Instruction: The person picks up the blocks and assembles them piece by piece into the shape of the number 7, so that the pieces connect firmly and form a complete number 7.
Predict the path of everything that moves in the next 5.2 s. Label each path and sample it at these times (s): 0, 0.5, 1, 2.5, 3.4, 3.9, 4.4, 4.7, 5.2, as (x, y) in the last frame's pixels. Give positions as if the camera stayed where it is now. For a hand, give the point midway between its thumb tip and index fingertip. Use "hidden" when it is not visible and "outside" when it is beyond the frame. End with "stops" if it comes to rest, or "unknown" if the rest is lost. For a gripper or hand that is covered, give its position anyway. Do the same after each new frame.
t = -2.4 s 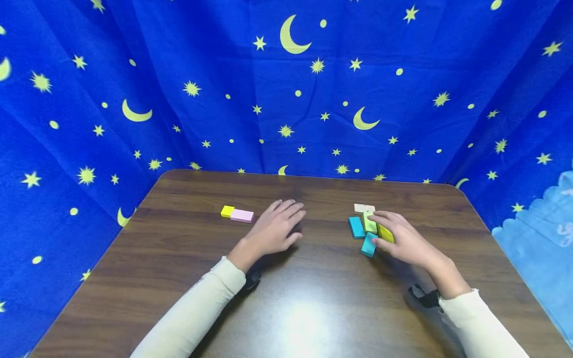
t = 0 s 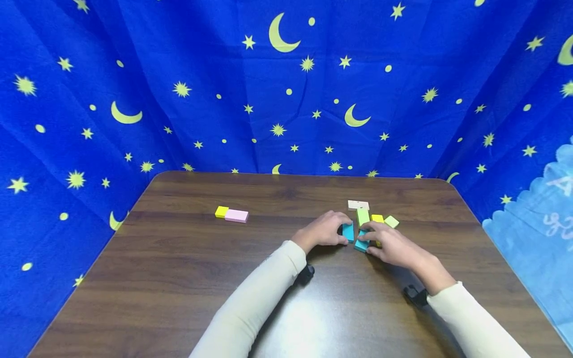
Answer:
teal rectangular block: (347, 232) (344, 233) (334, 237) (292, 260) (284, 270) (283, 271) (284, 271) (283, 272) hidden
teal rectangular block: (363, 242) (363, 242) (362, 242) (361, 242) (360, 242) (360, 244) (358, 244) (355, 244) (343, 240)
left hand: (349, 232) (345, 233) (336, 236) (293, 261) (284, 270) stops
right hand: (360, 245) (360, 245) (360, 244) (359, 245) (357, 245) (356, 246) (354, 245) (351, 245) (339, 240)

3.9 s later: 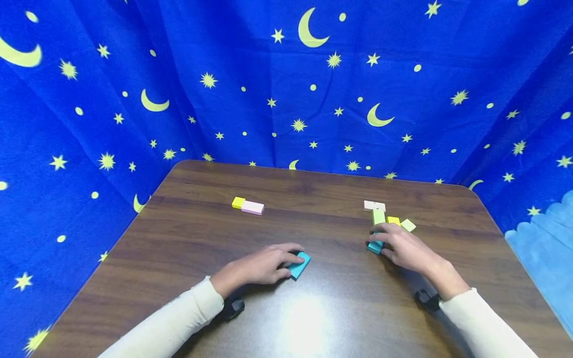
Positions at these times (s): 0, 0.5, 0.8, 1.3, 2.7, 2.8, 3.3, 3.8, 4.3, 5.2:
teal rectangular block: (377, 244) (375, 244) (372, 244) (360, 239) (323, 242) (321, 243) (314, 246) stops
right hand: (372, 246) (370, 245) (367, 244) (355, 239) (319, 242) (317, 243) (311, 247) (308, 247) (309, 246) (313, 243)

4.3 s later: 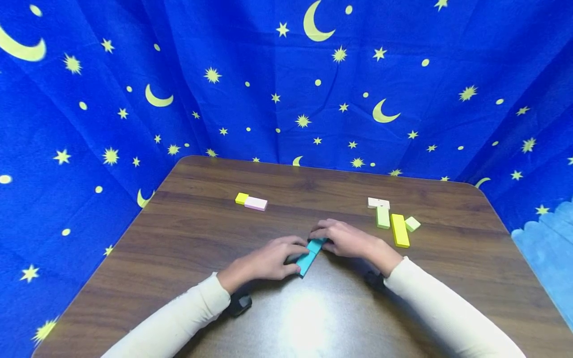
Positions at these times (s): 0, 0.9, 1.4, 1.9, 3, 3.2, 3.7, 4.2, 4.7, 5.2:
right hand: (312, 244) (316, 241) (315, 240) (316, 240) (338, 225) (355, 215) (377, 204) (386, 215) (377, 217) (375, 220)

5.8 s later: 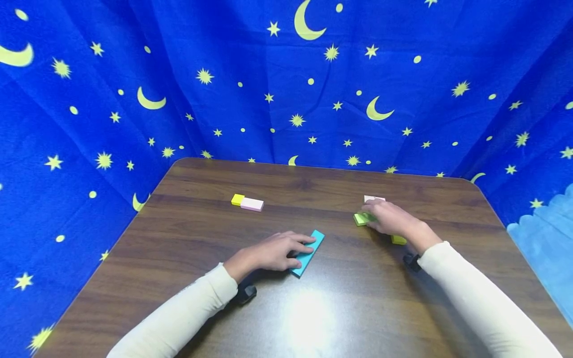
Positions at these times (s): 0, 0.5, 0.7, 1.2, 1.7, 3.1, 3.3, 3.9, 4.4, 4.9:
light green rectangular block: (364, 218) (346, 219) (344, 219) (330, 221) (326, 225) stops
right hand: (361, 218) (344, 219) (340, 219) (328, 220) (323, 226) stops

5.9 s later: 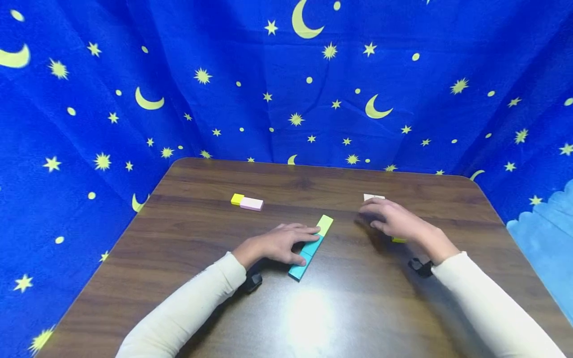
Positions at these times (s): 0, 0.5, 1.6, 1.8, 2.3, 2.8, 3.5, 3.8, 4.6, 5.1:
long yellow block: (398, 239) (398, 239) (399, 226) (398, 225) (394, 228) (391, 227) (389, 223) (388, 219) (360, 206) (344, 207)
right hand: (364, 217) (401, 222) (396, 225) (396, 227) (390, 227) (387, 226) (386, 222) (384, 217) (357, 205) (341, 206)

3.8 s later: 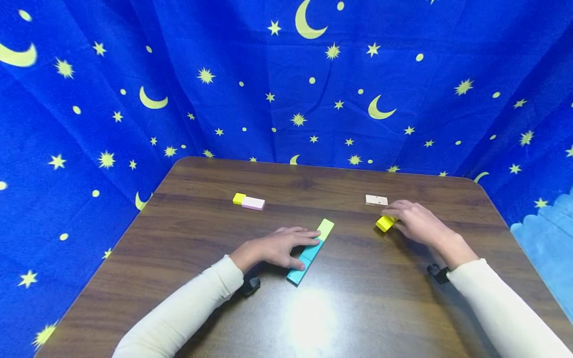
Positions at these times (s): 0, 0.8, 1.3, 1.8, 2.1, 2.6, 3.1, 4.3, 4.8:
long yellow block: (389, 220) (362, 207) (346, 207) (342, 207) (341, 207) (340, 207) (338, 210) stops
right hand: (386, 219) (359, 206) (342, 207) (338, 208) (337, 207) (336, 208) (333, 211) stops

